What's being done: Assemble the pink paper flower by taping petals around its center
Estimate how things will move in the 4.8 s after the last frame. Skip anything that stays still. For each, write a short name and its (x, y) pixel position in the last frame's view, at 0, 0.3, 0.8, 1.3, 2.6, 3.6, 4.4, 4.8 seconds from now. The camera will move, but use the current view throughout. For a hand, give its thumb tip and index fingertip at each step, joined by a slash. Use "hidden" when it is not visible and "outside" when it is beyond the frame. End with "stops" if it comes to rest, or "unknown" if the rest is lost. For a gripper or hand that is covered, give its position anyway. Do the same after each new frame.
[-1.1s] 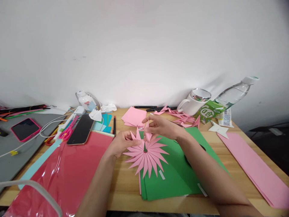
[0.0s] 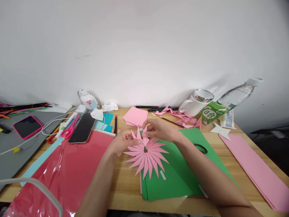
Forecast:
pink paper flower: (146, 151) (146, 151) (146, 152) (145, 152) (144, 147) (144, 150) (148, 134) (148, 134)
left hand: (144, 143)/(139, 141) (143, 143)/(138, 142) (144, 144)/(138, 142) (144, 143)/(138, 143) (142, 134)/(136, 139) (142, 139)/(135, 141) (140, 140)/(151, 137) (144, 139)/(151, 137)
right hand: (143, 136)/(144, 130) (143, 137)/(144, 131) (143, 139)/(144, 133) (144, 141)/(143, 134) (143, 141)/(145, 135) (141, 145)/(143, 140) (157, 143)/(149, 138) (160, 142)/(150, 138)

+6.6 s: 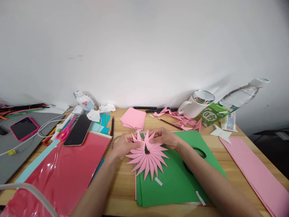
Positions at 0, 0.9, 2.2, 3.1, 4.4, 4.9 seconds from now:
pink paper flower: (147, 153) (147, 154) (143, 147) (144, 138) (144, 137) (149, 139)
left hand: (145, 145)/(139, 146) (145, 148)/(142, 146) (141, 142)/(138, 139) unknown
right hand: (150, 143)/(145, 138) (151, 143)/(146, 138) (150, 142)/(154, 137) (152, 142)/(156, 133) (153, 142)/(155, 137) (160, 137)/(159, 137)

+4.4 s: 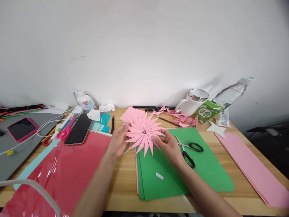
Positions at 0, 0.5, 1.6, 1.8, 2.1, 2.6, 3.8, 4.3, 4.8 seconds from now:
pink paper flower: (144, 132) (149, 134) (148, 143) (147, 141) (142, 130) (145, 130) (144, 134) (149, 126) (144, 141)
left hand: (131, 124)/(135, 127) (140, 132)/(139, 136) (145, 137)/(142, 142) (142, 134)/(139, 140) (135, 126)/(137, 130) (142, 133)/(142, 130) (142, 135)/(141, 135) (124, 122)/(136, 121) (138, 137)/(137, 136)
right hand: (153, 137)/(155, 132) (159, 132)/(159, 133) (156, 136)/(159, 133) (158, 134)/(160, 130) (154, 142)/(165, 124) (153, 141)/(159, 127) (151, 143)/(158, 131) (159, 134)/(160, 134) (167, 130)/(160, 124)

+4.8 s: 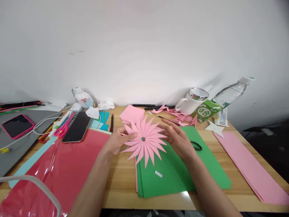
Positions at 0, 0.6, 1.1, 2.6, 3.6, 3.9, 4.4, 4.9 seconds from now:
pink paper flower: (144, 139) (148, 144) (145, 148) (146, 164) (144, 166) (143, 166) (143, 165) (148, 152)
left hand: (138, 135)/(136, 134) (141, 132)/(139, 136) (142, 137)/(139, 139) (149, 149)/(141, 150) (145, 141)/(142, 143) (145, 143)/(141, 146) (145, 140)/(142, 144) (147, 146)/(150, 133)
right hand: (167, 128)/(160, 123) (157, 133)/(156, 137) (159, 136)/(154, 137) (150, 141)/(152, 144) (148, 144)/(151, 151) (147, 144)/(151, 152) (147, 143)/(151, 150) (153, 137)/(155, 139)

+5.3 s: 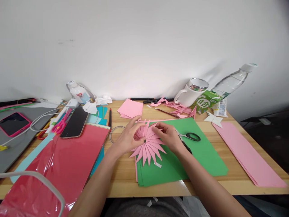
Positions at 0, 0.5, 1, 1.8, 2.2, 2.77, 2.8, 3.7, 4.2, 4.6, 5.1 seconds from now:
pink paper flower: (146, 142) (146, 140) (144, 139) (145, 128) (146, 136) (142, 128) (142, 128) (142, 129) (148, 131) (145, 151) (146, 148)
left hand: (143, 137)/(147, 126) (143, 136)/(149, 125) (136, 124)/(133, 114) (135, 122)/(131, 114) (142, 132)/(138, 129) (136, 126)/(133, 116) (136, 125)/(133, 116) (136, 126)/(134, 124) (136, 127)/(138, 126) (143, 137)/(141, 134) (140, 134)/(138, 135)
right hand: (152, 127)/(153, 131) (151, 129)/(151, 131) (152, 130)/(152, 126) (156, 127)/(155, 123) (159, 124)/(158, 122) (157, 127)/(158, 121) (157, 127)/(158, 121) (155, 133)/(156, 123) (159, 125)/(160, 119) (150, 134)/(149, 131) (151, 131)/(151, 129)

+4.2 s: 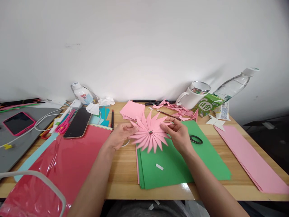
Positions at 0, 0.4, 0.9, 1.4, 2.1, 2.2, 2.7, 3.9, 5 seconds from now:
pink paper flower: (150, 132) (148, 152) (148, 149) (148, 150) (148, 153) (148, 153) (148, 153) (146, 146) (146, 153)
left hand: (139, 128)/(141, 128) (145, 139)/(144, 136) (143, 135)/(140, 137) (144, 137)/(139, 138) (144, 140)/(140, 140) (144, 140)/(140, 140) (143, 140)/(141, 139) (145, 135)/(138, 134) (146, 140)/(139, 138)
right hand: (161, 126)/(163, 120) (152, 135)/(151, 133) (154, 133)/(154, 131) (154, 133)/(153, 131) (151, 139)/(150, 133) (150, 139)/(150, 133) (149, 141)/(149, 134) (153, 141)/(150, 130) (154, 135)/(151, 131)

